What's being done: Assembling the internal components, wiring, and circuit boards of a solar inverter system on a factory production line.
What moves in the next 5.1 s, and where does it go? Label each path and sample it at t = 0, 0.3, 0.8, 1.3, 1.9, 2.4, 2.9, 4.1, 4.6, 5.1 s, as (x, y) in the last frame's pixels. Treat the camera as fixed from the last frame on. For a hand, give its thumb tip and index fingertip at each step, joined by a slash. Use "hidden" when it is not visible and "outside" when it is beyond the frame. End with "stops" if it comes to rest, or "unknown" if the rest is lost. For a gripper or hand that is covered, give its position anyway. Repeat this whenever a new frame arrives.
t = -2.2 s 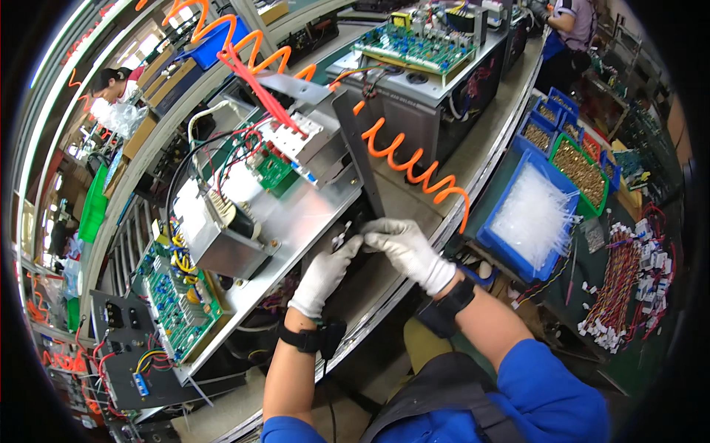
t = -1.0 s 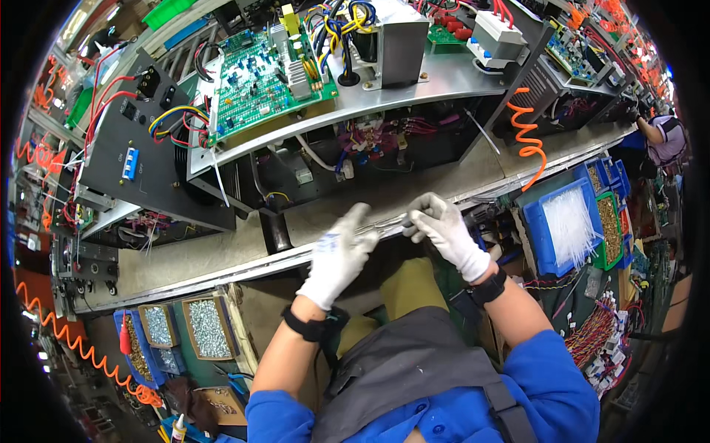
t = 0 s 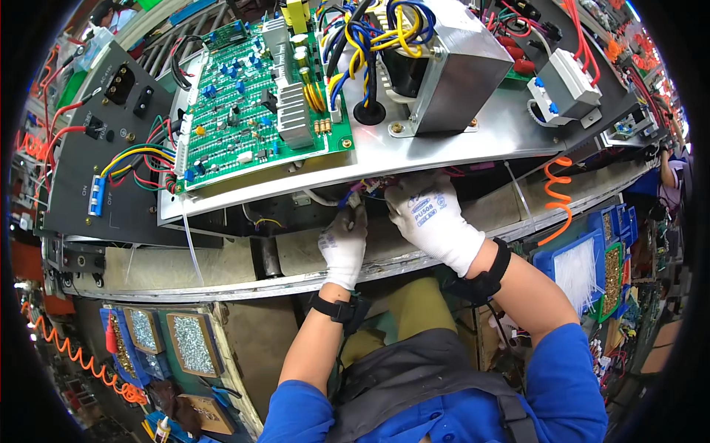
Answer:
white cable tie: (375, 195) hidden hidden hidden (363, 216) (363, 217) (365, 221) (370, 239) stops
white cable tie: hidden hidden hidden hidden hidden hidden hidden (381, 291) (387, 271) (385, 214)
left hand: (361, 210)/(357, 219) (362, 208)/(357, 213) (346, 208)/(342, 208) (352, 208)/(352, 210) (357, 222)/(359, 213) (354, 222)/(353, 219) (362, 221)/(356, 218) (312, 254)/(308, 243) (384, 277)/(371, 280) (364, 217)/(350, 224)
right hand: (396, 213)/(397, 202) (384, 208)/(385, 196) (379, 206)/(378, 199) (373, 201)/(371, 192) (373, 217)/(368, 206) (372, 218)/(369, 209) (372, 226)/(369, 219) (420, 270)/(421, 272) (402, 276)/(399, 270) (413, 224)/(411, 223)

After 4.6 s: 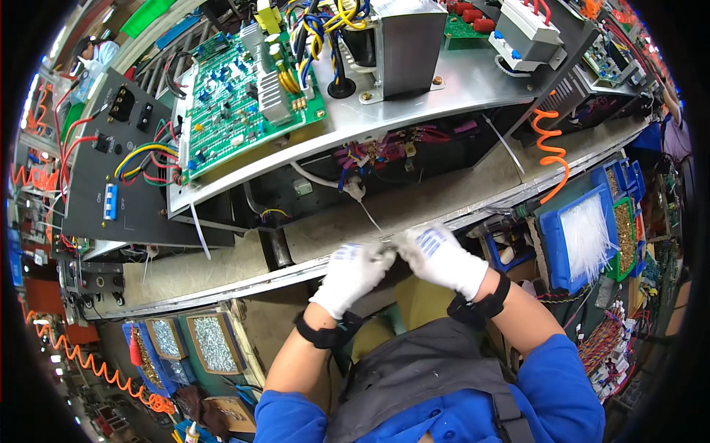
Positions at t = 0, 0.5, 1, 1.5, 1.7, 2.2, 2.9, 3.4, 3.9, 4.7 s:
white cable tie: (392, 246) (385, 192) (371, 193) hidden hidden hidden hidden hidden (368, 212) (367, 213)
left hand: (390, 252)/(378, 257) (365, 198)/(353, 207) (346, 204)/(350, 202) (335, 205)/(341, 206) (349, 204)/(356, 194) (345, 207)/(347, 211) (348, 199)/(344, 197) (339, 200)/(348, 212) (344, 197)/(349, 198) (352, 203)/(352, 199)
right hand: (406, 248)/(403, 244) (412, 198)/(411, 198) (382, 197)/(382, 202) (370, 199)/(368, 195) (375, 200)/(371, 191) (379, 204)/(377, 193) (373, 202)/(370, 198) (371, 196)/(367, 195) (370, 198)/(368, 191) (373, 215)/(369, 210)

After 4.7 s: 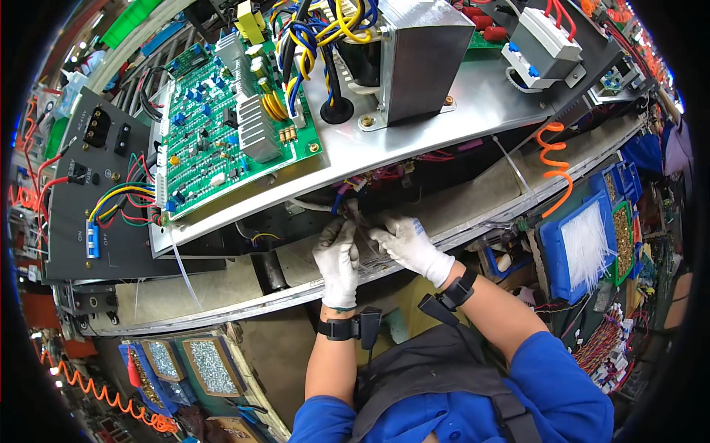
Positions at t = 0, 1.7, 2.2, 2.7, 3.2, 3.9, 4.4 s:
white cable tie: (364, 234) (344, 238) (345, 235) (346, 233) (347, 230) (347, 230) hidden
left hand: (348, 223)/(347, 219) (327, 254)/(333, 261) (353, 187)/(340, 187) (374, 217)/(368, 188) (331, 153)/(328, 161) (337, 178)/(335, 172) (346, 182)/(341, 181)
right hand: (370, 235)/(365, 229) (343, 222)/(357, 208) (362, 204)/(365, 185) (386, 232)/(382, 217) (400, 143)/(388, 142) (405, 144)/(392, 137) (405, 146)/(407, 146)

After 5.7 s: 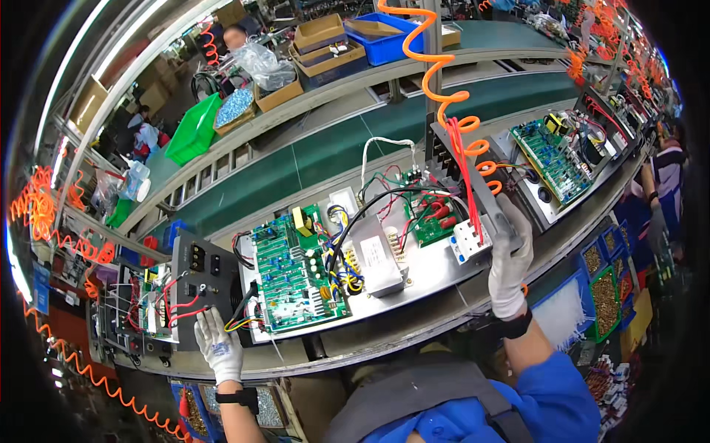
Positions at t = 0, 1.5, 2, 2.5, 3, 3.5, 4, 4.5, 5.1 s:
inverter chassis with green circuit board: (357, 257) (347, 285) (367, 278) (348, 269) stops
left hand: (231, 334)/(211, 308) (266, 316)/(282, 312) (304, 393)/(309, 380) outside outside unknown
right hand: (492, 235)/(506, 205) (447, 193)/(428, 186) (411, 223)/(403, 209) (273, 407)/(264, 396) outside outside outside outside outside

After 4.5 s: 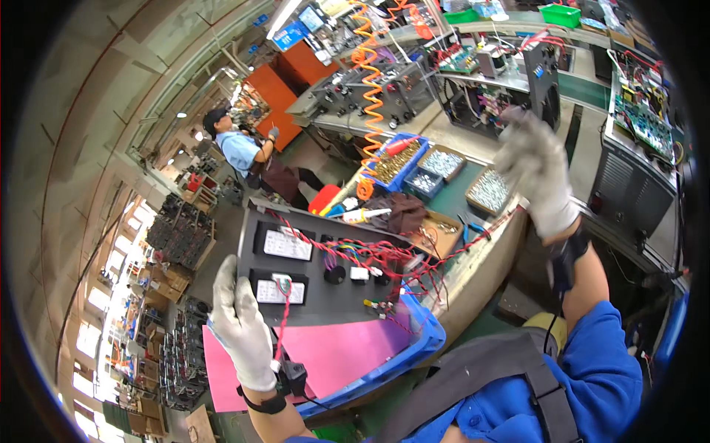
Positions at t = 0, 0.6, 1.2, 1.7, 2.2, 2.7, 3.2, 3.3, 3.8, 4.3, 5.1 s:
gray control panel with knobs and red wires: (322, 271) (468, 240) (662, 156) (654, 164) (646, 168) (647, 158) (656, 123) (659, 127) (661, 119) (666, 118) hidden
left hand: (242, 280)/(234, 257) (369, 247)/(387, 249) (603, 135)/(604, 143) (606, 139)/(608, 155) (609, 140)/(607, 155) (614, 132)/(618, 152) (597, 118)/(590, 121) (621, 101)/(618, 95) (651, 133)/(662, 139) (649, 126)/(652, 131) (640, 78)/(642, 96)
right hand: (530, 139)/(509, 124) (519, 279)/(499, 272) unknown

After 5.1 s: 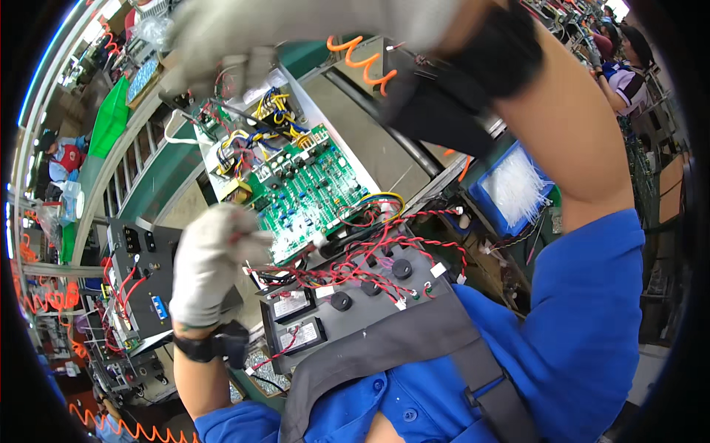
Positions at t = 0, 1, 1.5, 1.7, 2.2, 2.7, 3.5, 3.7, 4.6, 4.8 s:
left hand: (219, 224)/(245, 231) (267, 242)/(274, 241) (253, 271)/(251, 260) (215, 257)/(222, 261) (192, 293)/(195, 296) (235, 314)/(219, 271) (344, 268)/(354, 236) (364, 263)/(347, 249) (383, 231)/(384, 216) (366, 231)/(361, 221)
right hand: (174, 79)/(194, 84) (372, 201)/(346, 174) (369, 186)/(347, 200) (364, 175)/(351, 181) (409, 249)/(389, 234) (472, 205)/(460, 185) (439, 171)/(403, 166) (362, 170)/(332, 162) (488, 183)/(455, 160) (462, 172)/(439, 155)

